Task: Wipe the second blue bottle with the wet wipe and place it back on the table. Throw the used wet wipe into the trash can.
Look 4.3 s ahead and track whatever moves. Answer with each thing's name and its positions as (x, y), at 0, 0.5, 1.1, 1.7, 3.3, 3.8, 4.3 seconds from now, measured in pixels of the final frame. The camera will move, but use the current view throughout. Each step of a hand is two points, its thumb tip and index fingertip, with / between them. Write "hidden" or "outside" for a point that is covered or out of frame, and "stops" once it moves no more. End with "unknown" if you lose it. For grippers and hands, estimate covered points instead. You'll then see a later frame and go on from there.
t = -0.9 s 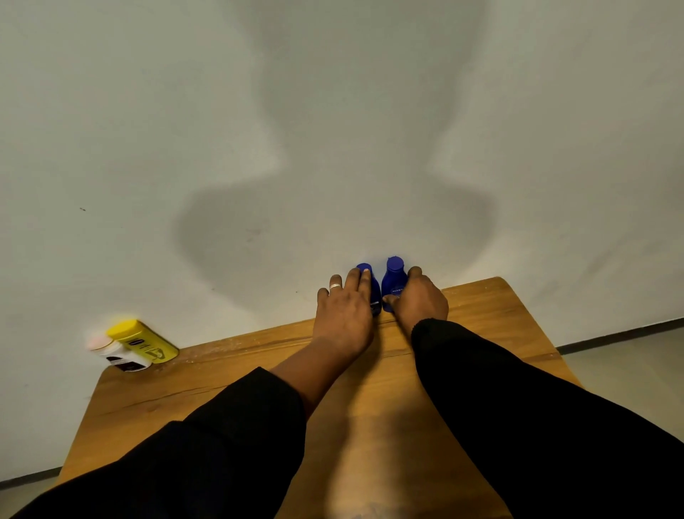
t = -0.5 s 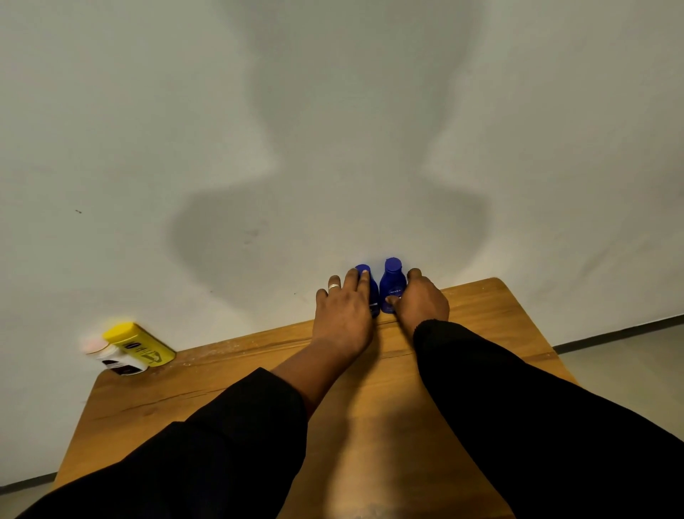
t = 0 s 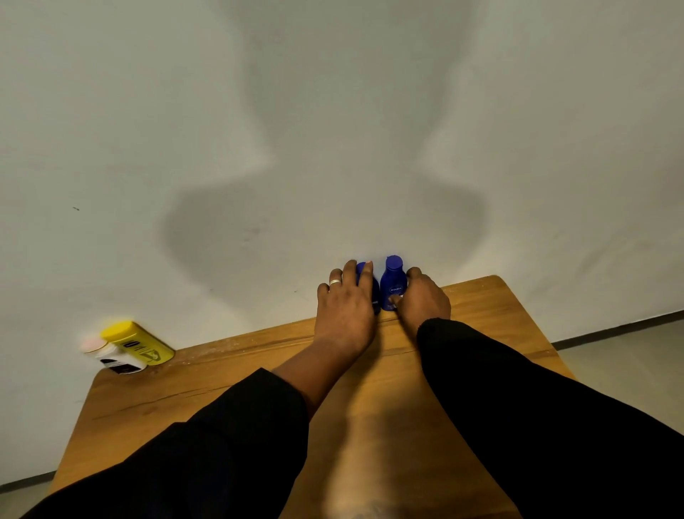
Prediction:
white wet wipe: hidden (426, 341) (302, 382) (28, 459) outside (63, 477) hidden
left hand: (367, 305)/(364, 261) (352, 316)/(341, 278) (299, 375)/(301, 376) (20, 467)/(31, 459) unknown
right hand: (392, 297)/(407, 277) (410, 291)/(422, 296) (314, 380)/(302, 356) (36, 488)/(14, 479) outside/(2, 499) (63, 473)/(73, 471) (32, 467)/(28, 469)

